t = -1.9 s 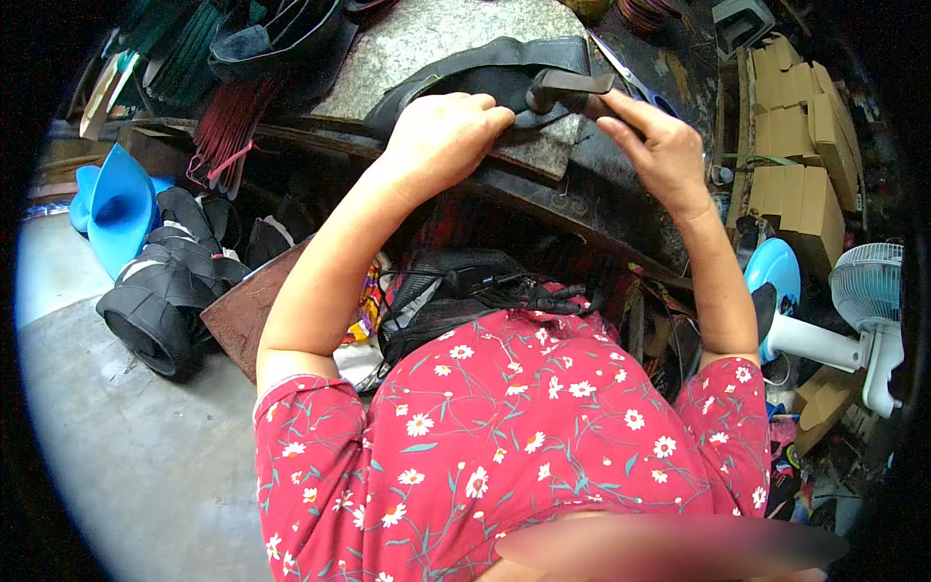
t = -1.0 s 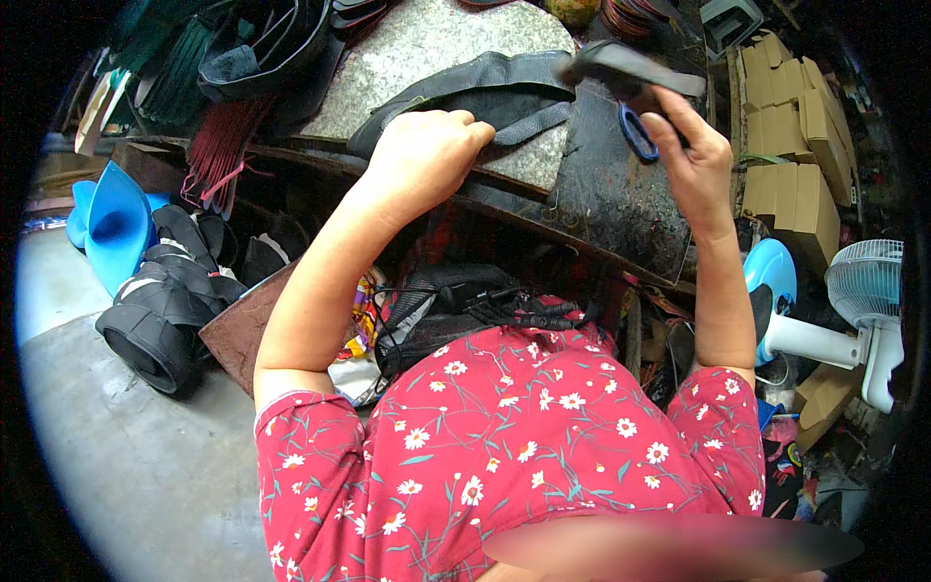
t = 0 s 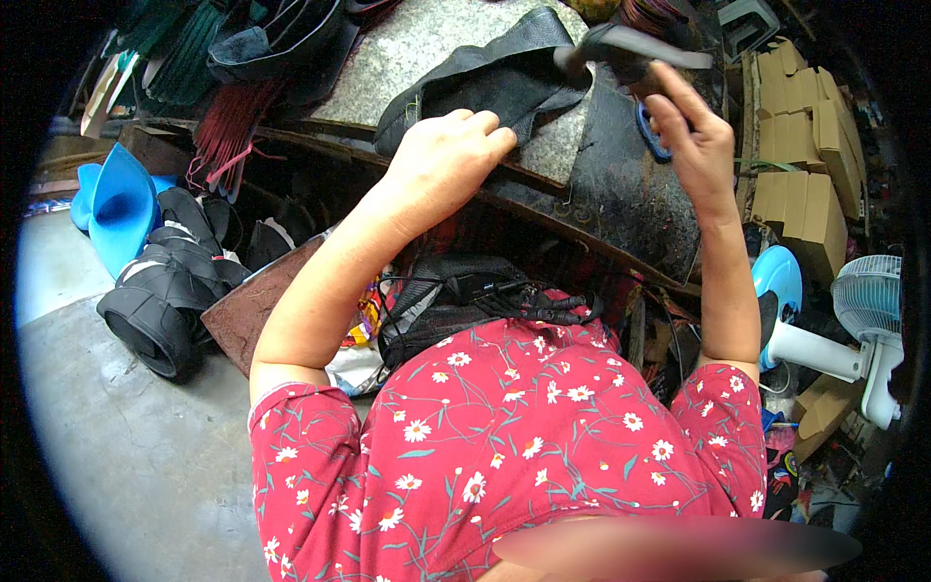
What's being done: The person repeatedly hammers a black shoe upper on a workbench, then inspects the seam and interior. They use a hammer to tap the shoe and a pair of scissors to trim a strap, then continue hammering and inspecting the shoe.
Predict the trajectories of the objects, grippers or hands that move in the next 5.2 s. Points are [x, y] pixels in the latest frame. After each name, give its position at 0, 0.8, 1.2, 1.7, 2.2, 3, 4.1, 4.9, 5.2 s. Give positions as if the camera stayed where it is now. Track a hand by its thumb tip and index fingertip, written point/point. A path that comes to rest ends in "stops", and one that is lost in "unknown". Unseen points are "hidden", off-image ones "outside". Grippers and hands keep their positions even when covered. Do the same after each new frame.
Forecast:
black leather shoe upper: [487, 84] [499, 69] [481, 78] [483, 85] [492, 71] [492, 78] [503, 61] [519, 42] [519, 56]
claw hammer with wooden handle: [649, 80] [650, 83] [608, 95] [606, 104] [626, 86] [597, 113] [591, 84] [597, 96] [601, 86]
left hand: [488, 156]/[493, 145] [524, 129]/[528, 125] [475, 129]/[468, 114] [495, 153]/[491, 148] [514, 127]/[517, 114] [492, 160]/[497, 150] [508, 149]/[513, 140] [510, 118]/[504, 116] [506, 138]/[522, 129]
right hand: [649, 100]/[654, 64] [638, 105]/[641, 67] [612, 112]/[612, 77] [609, 117]/[605, 79] [625, 107]/[630, 71] [589, 121]/[590, 87] [591, 99]/[589, 66] [596, 111]/[597, 76] [605, 98]/[602, 67]

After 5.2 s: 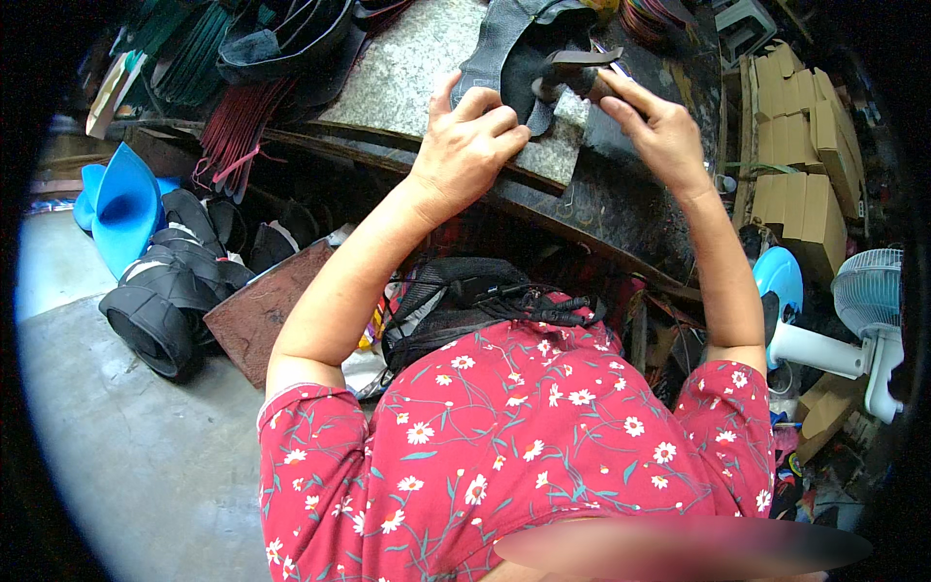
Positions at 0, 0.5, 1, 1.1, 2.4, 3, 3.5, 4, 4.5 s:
black leather shoe upper: [521, 61] [519, 63] [521, 84] [516, 86] [523, 67] [529, 56] [522, 57] [543, 279] [530, 164]
claw hammer with wooden handle: [601, 90] [624, 82] [591, 122] [646, 85] [609, 93] [603, 104] [703, 115] [710, 119] [710, 119]
left hand: [509, 142]/[525, 133] [512, 147]/[519, 141] [546, 98]/[538, 76] [555, 102]/[541, 76] [499, 29]/[495, 23] [515, 41]/[510, 33] [579, 66]/[559, 46] [466, 252]/[490, 227] [482, 126]/[479, 103]
right hand: [605, 102]/[601, 72] [619, 104]/[617, 70] [599, 142]/[593, 107] [630, 112]/[631, 75] [606, 115]/[609, 81] [597, 118]/[597, 87] [694, 112]/[697, 88] [635, 283]/[607, 250] [553, 121]/[551, 96]

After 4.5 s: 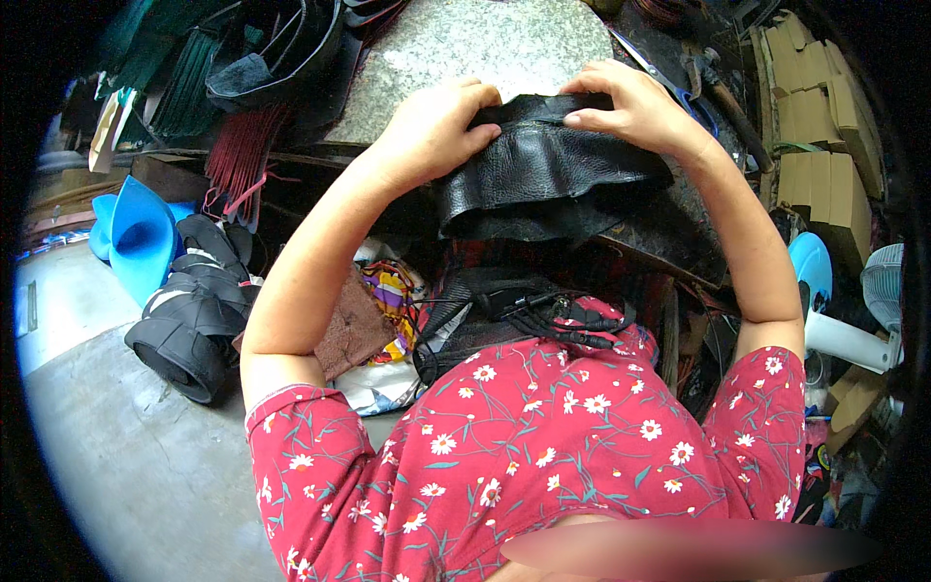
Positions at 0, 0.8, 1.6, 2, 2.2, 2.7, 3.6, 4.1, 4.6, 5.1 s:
black leather shoe upper: [550, 167] [540, 182] [537, 177] [534, 178] [547, 179] [534, 185] [520, 62] [533, 138] [530, 143] [538, 142]
left hand: [495, 131]/[489, 106] [469, 139]/[516, 126] [480, 144]/[517, 130] [484, 145]/[506, 133] [488, 141]/[508, 131] [513, 128]/[517, 122] [512, 89]/[501, 123] [482, 106]/[465, 112] [512, 77]/[507, 55] [525, 81]/[524, 57]
right hand: [570, 120]/[566, 92] [585, 128]/[568, 125] [583, 129]/[552, 122] [582, 130]/[544, 125] [584, 128]/[554, 116] [591, 145]/[617, 136] [505, 140]/[527, 123] [532, 62]/[515, 20] [550, 62]/[542, 51] [556, 60]/[546, 64]

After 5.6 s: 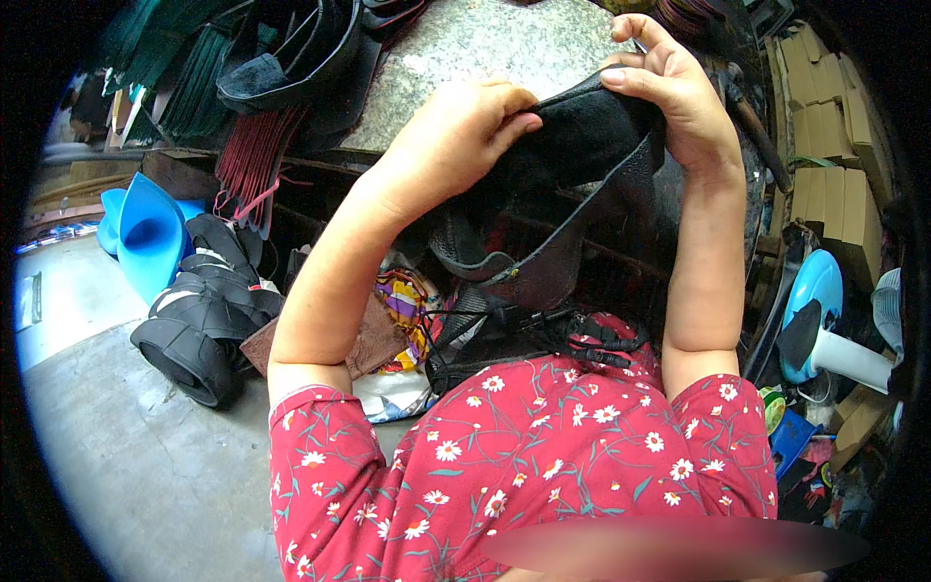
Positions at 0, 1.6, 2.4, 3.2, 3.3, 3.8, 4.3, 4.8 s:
black leather shoe upper: [550, 189] [568, 199] [560, 197] [550, 98] [567, 130] [580, 102] [567, 103] [533, 115]
left hand: [540, 124]/[533, 109] [564, 132]/[566, 108] [574, 128]/[561, 116] [531, 48]/[517, 20] [504, 34]/[499, 25] [543, 97]/[562, 73] [546, 64]/[552, 61] [513, 41]/[532, 53]
right hand: [612, 76]/[609, 36] [620, 115]/[616, 65] [622, 114]/[631, 65] [545, 219]/[530, 125] [619, 183]/[560, 106] [644, 38]/[610, 21] [591, 61]/[580, 30] [578, 81]/[570, 67]

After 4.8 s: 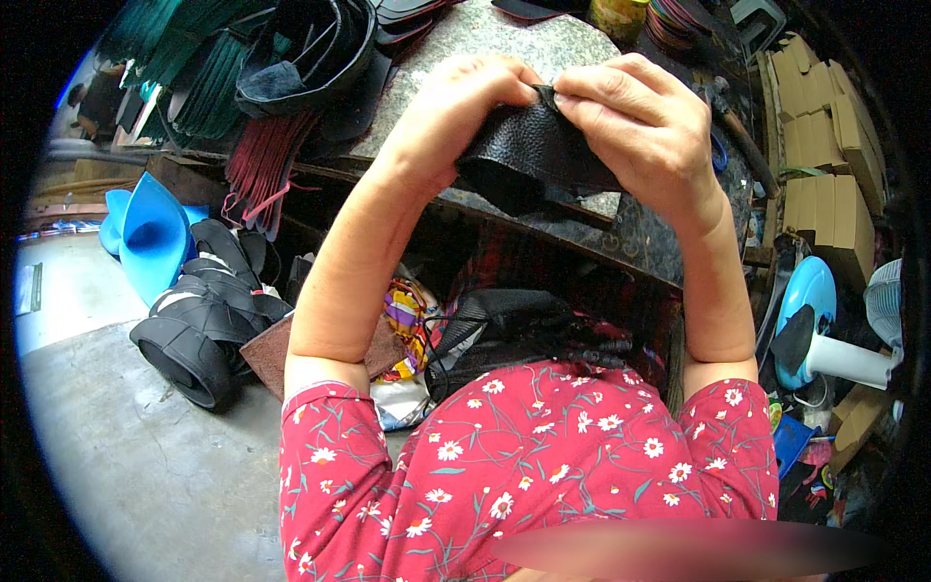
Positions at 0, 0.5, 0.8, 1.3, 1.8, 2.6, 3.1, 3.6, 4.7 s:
black leather shoe upper: [541, 150] [559, 149] [559, 160] [553, 217] [577, 240] [573, 225] [570, 204] [584, 194] [565, 211]
left hand: [527, 81]/[543, 92] [548, 100]/[544, 103] [540, 112]/[531, 96] [555, 175]/[561, 175] [578, 187]/[565, 209] [560, 184]/[544, 186] [557, 203]/[540, 165] [555, 210]/[580, 124] [532, 183]/[539, 159]
right hand: [582, 120]/[576, 108] [578, 94]/[571, 79] [562, 109]/[573, 96] [573, 173]/[587, 180] [593, 188]/[612, 190] [631, 255]/[620, 184] [616, 213]/[610, 168] [618, 161]/[597, 129] [633, 183]/[621, 168]

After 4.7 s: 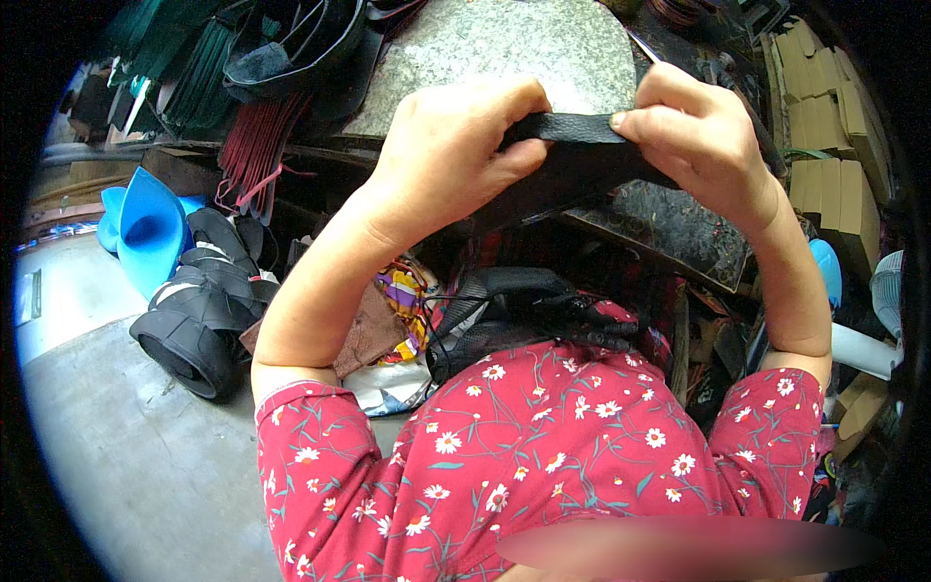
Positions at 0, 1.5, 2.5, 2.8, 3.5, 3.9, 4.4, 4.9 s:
black leather shoe upper: [567, 167] [565, 171] [594, 166] [581, 164] [603, 138] [552, 151] [579, 151] [577, 173]
left hand: [528, 137]/[534, 110] [598, 114]/[583, 105] [601, 129]/[584, 115] [576, 112]/[553, 111] [594, 101]/[613, 87] [586, 83]/[570, 85] [590, 102]/[569, 83] [598, 118]/[591, 126]
right hand: [643, 137]/[628, 118] [628, 130]/[627, 94] [649, 123]/[648, 100] [638, 103]/[628, 105] [610, 73]/[602, 73] [614, 81]/[607, 66] [619, 69]/[603, 73] [622, 78]/[612, 113]

